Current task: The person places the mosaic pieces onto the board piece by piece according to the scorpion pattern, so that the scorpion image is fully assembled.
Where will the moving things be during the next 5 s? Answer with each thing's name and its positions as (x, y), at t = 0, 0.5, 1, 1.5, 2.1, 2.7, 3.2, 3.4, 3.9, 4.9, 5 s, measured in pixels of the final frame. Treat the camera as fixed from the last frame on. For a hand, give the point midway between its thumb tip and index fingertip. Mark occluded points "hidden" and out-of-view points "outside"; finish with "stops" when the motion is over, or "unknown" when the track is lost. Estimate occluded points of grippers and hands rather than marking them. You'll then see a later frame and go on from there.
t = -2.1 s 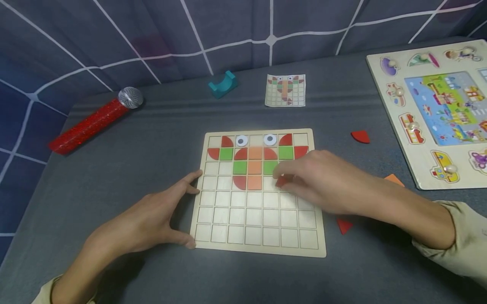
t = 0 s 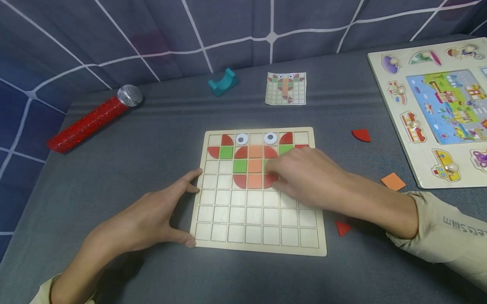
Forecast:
orange square tile: (393, 182) (393, 182) (393, 182) (393, 182) (393, 182) (389, 183) (367, 183) (349, 186) (286, 198) (253, 202) (253, 202)
right hand: (271, 183) (275, 182) (311, 173) (365, 140) (377, 170) (385, 189) (365, 188) (346, 194) (285, 205) (253, 207) (253, 208)

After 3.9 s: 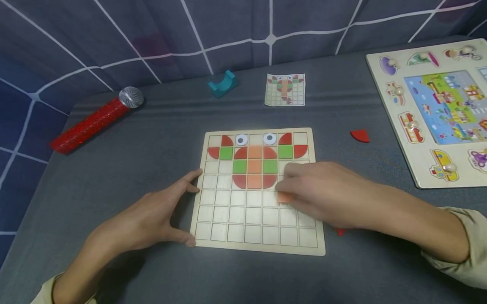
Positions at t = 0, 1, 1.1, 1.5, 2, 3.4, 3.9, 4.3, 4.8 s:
orange square tile: (284, 197) (252, 202) (252, 202) (252, 202) (254, 197) stops
red quarter-circle tile: (361, 135) (361, 135) (361, 135) (361, 135) (361, 135) (327, 151) (267, 199) (251, 214) (254, 214)
right hand: (284, 205) (252, 207) (252, 208) (252, 209) (295, 172) (319, 152) (261, 204) (246, 218) (252, 222)

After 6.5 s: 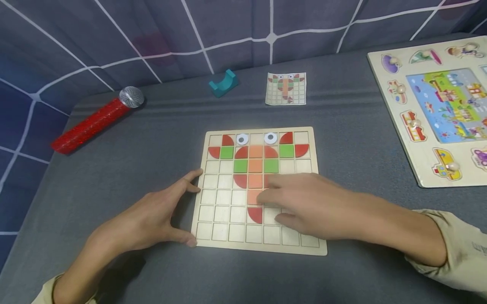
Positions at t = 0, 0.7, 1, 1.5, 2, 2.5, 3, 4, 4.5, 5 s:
red triangle tile: (358, 199) (358, 199) (358, 199) (353, 197) (317, 202) hidden hidden hidden (271, 220) (270, 218)
right hand: (270, 214) (335, 213) (353, 203) (346, 200) (312, 208) (269, 219) (264, 224) (268, 228) (274, 224) (311, 227)

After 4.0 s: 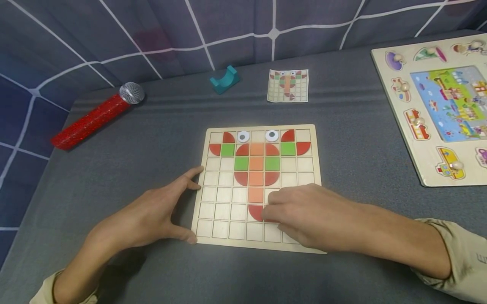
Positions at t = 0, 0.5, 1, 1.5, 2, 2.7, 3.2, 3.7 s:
red triangle tile: (344, 226) (344, 226) (344, 226) (344, 227) (340, 226) (276, 236) (267, 235) (269, 236)
right hand: (269, 226) (275, 222) (312, 225) (334, 231) (326, 231) (271, 240) (268, 238) (266, 240)

